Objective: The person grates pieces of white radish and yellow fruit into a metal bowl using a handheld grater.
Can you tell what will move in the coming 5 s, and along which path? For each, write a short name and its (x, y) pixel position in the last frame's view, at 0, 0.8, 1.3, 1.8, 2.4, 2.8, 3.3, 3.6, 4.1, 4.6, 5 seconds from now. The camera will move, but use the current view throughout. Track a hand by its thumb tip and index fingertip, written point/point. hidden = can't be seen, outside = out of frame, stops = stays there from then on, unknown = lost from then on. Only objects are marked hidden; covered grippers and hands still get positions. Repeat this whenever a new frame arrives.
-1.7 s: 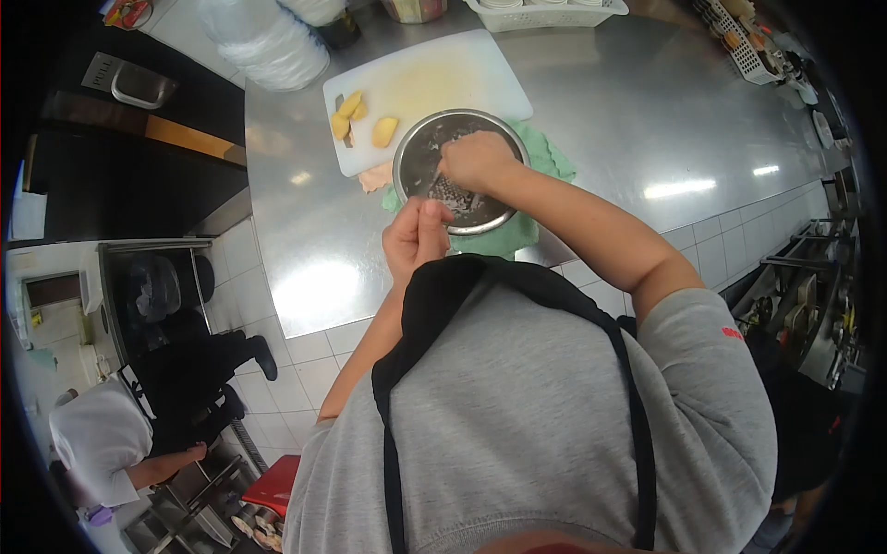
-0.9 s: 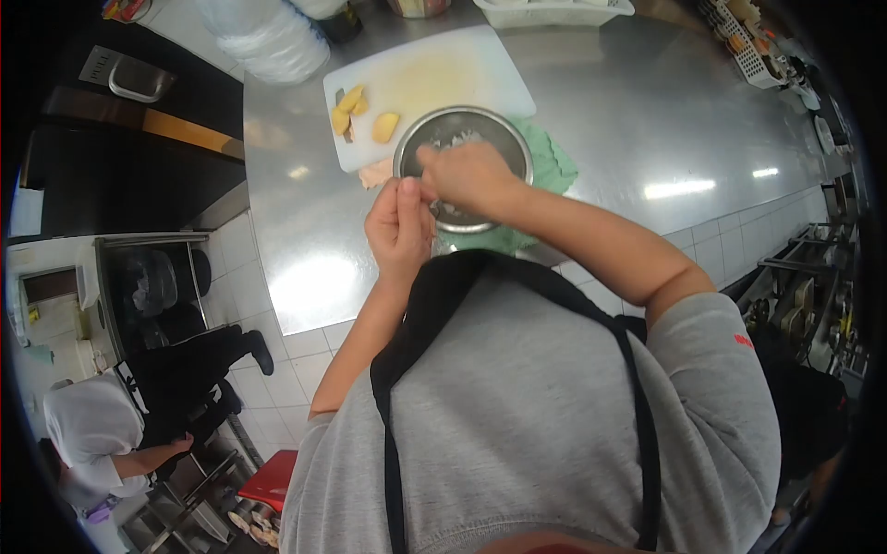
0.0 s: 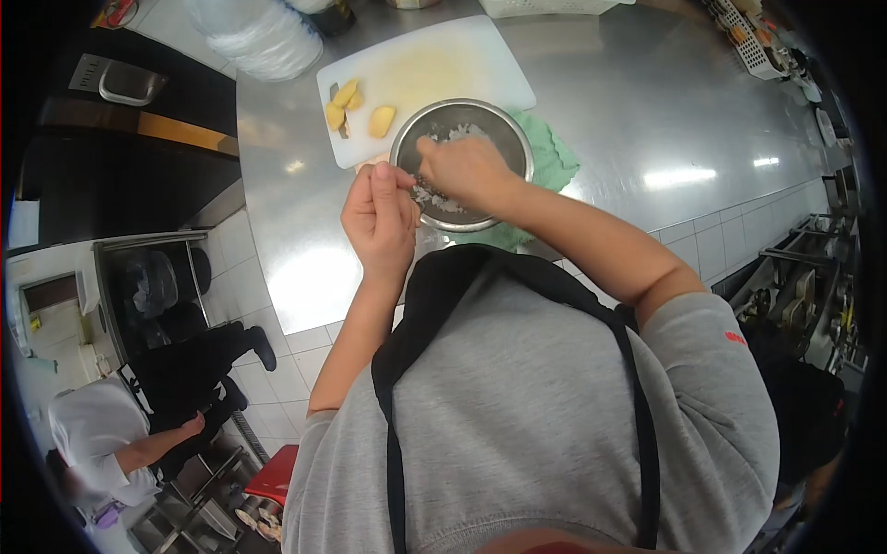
metal handheld grater: (427, 191) (425, 200) (448, 176) (444, 182) (438, 184) (441, 180) (435, 204) (438, 209) (447, 179) stops
left hand: (381, 170)/(410, 188) (380, 170)/(410, 189) (385, 160)/(414, 184) (383, 167)/(410, 187) (382, 168)/(410, 188) (396, 169)/(420, 191) (403, 182)/(426, 205) (405, 180)/(428, 204) (415, 176)/(434, 198) (403, 170)/(424, 194) unknown
right hand: (433, 164)/(437, 155) (419, 168)/(425, 159) (438, 154)/(446, 149) (433, 154)/(441, 148) (431, 155)/(436, 147) (437, 142)/(443, 139) (432, 168)/(439, 160) (431, 178)/(435, 171) (440, 150)/(446, 142) (468, 129)/(465, 128) (455, 160)/(459, 142)

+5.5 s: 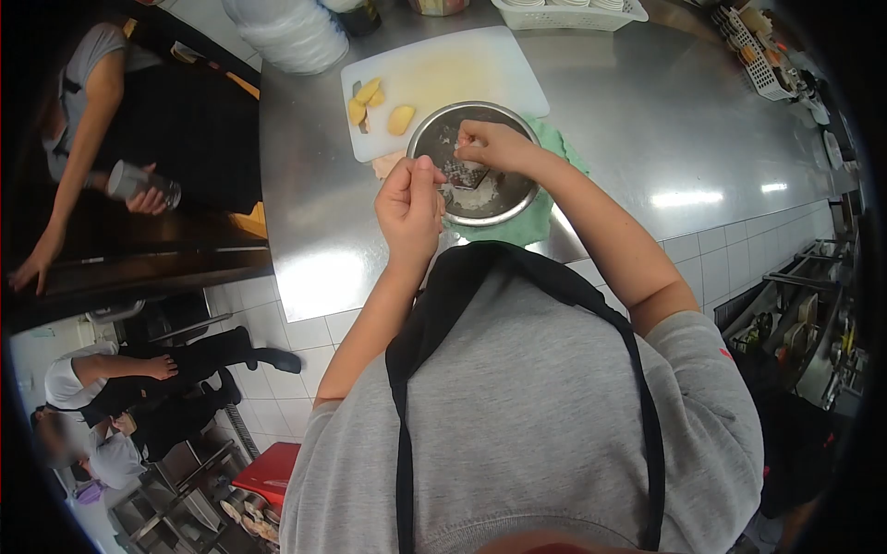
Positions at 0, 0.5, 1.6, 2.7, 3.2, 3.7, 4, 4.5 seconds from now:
metal handheld grater: (466, 172) (466, 172) (465, 190) (458, 185) (456, 170) (456, 184) stops
left hand: (423, 159)/(438, 182) (426, 160)/(441, 184) (437, 176)/(451, 197) (436, 173)/(449, 196) (442, 170)/(452, 193) (437, 176)/(448, 197) stops
right hand: (456, 156)/(466, 149) (446, 140)/(463, 147) (427, 142)/(447, 160) (439, 134)/(452, 138) (444, 132)/(453, 128) (441, 138)/(453, 137) (439, 139)/(450, 138) (433, 142)/(448, 142)

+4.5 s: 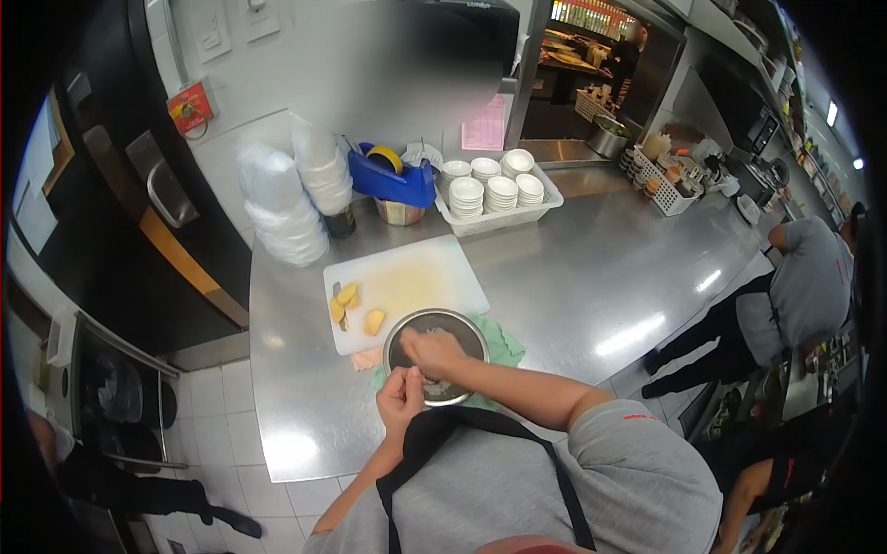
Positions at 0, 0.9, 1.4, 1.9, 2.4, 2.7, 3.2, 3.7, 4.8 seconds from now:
right hand: (405, 344)/(416, 342) (415, 333)/(426, 335) (434, 319)/(427, 329) (421, 360)/(428, 352) (423, 356)/(430, 354) (427, 357)/(434, 355) (427, 359)/(436, 362) (427, 366)/(436, 369) (426, 342)/(437, 343)

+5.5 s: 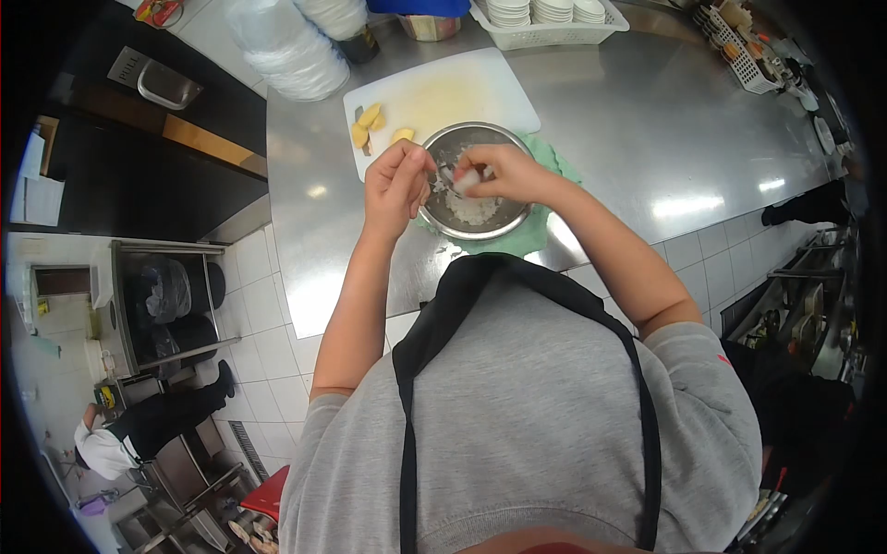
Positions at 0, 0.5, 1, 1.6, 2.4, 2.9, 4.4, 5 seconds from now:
metal handheld grater: (450, 179) (457, 177) (452, 174) (456, 175) (466, 193) (472, 187) (453, 182) (453, 182)
white radish piece: (467, 180) (474, 172) (470, 182) (464, 172) hidden hidden (462, 165) (467, 161)
left hand: (416, 149)/(430, 170) (420, 144)/(433, 165) (413, 139)/(431, 160) (409, 138)/(429, 159) (433, 174)/(441, 194) (438, 177)/(445, 196) (431, 182)/(439, 200) (438, 190)/(443, 206)
right hand: (470, 195)/(459, 177) (479, 181)/(467, 169) (478, 191)/(469, 180) (464, 180)/(464, 168) (452, 192)/(460, 178) (460, 178)/(468, 167) (453, 168)/(465, 158) (457, 170)/(469, 156)

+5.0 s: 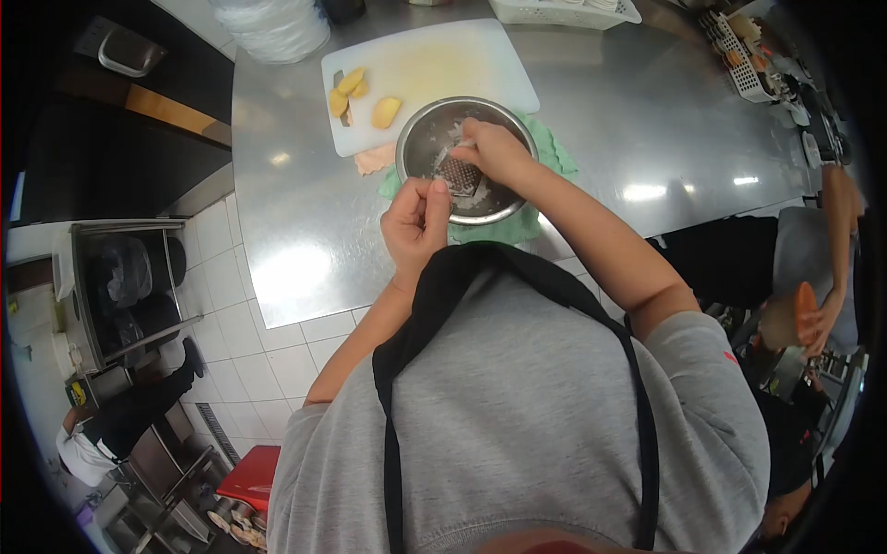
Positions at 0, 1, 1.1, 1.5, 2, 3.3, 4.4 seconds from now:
metal handheld grater: (459, 175) (459, 176) (460, 175) (464, 173) (468, 180) (470, 186) (481, 197)
white radish piece: (463, 144) (444, 153) (448, 152) (460, 144) (449, 152) (472, 177) hidden
left hand: (441, 183)/(445, 201) (422, 167)/(429, 188) (422, 166)/(429, 188) (422, 164)/(429, 186) (426, 165)/(434, 187) (443, 174)/(451, 194) (456, 187)/(464, 208)
right hand: (452, 154)/(466, 139) (446, 155)/(450, 138) (446, 160)/(444, 139) (463, 158)/(454, 142) (449, 160)/(441, 139) (469, 179)/(469, 168) (467, 175)/(477, 169)

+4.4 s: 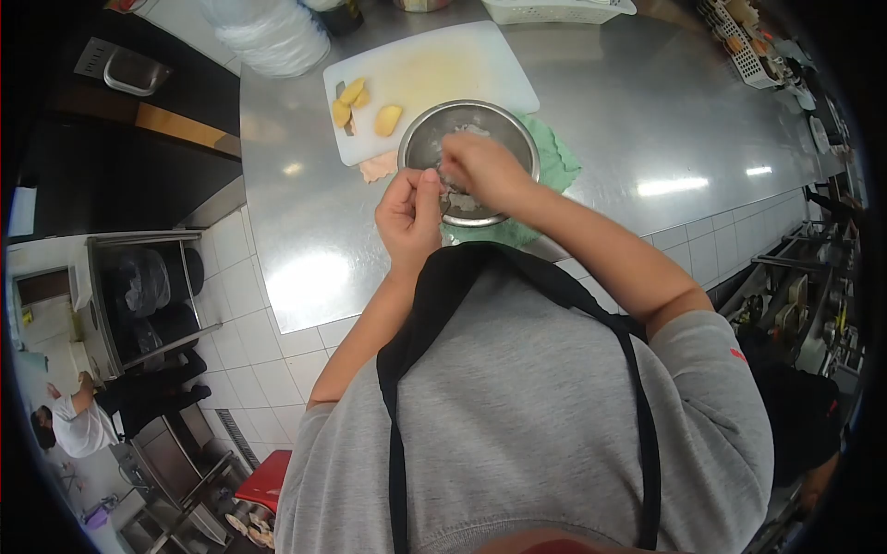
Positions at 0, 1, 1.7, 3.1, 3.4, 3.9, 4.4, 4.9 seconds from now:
metal handheld grater: (452, 180) (457, 168) (456, 176) (454, 176) (455, 162) (449, 170) stops
white radish piece: hidden (467, 138) (459, 155) (435, 140) (435, 140) (435, 134) (454, 163) (460, 155)
right hand: (448, 167)/(456, 160) (472, 130)/(461, 130) (457, 161)/(462, 149) (450, 174)/(466, 169) (455, 128)/(467, 125) (439, 142)/(447, 132) (451, 173)/(455, 164) (463, 156)/(463, 149)

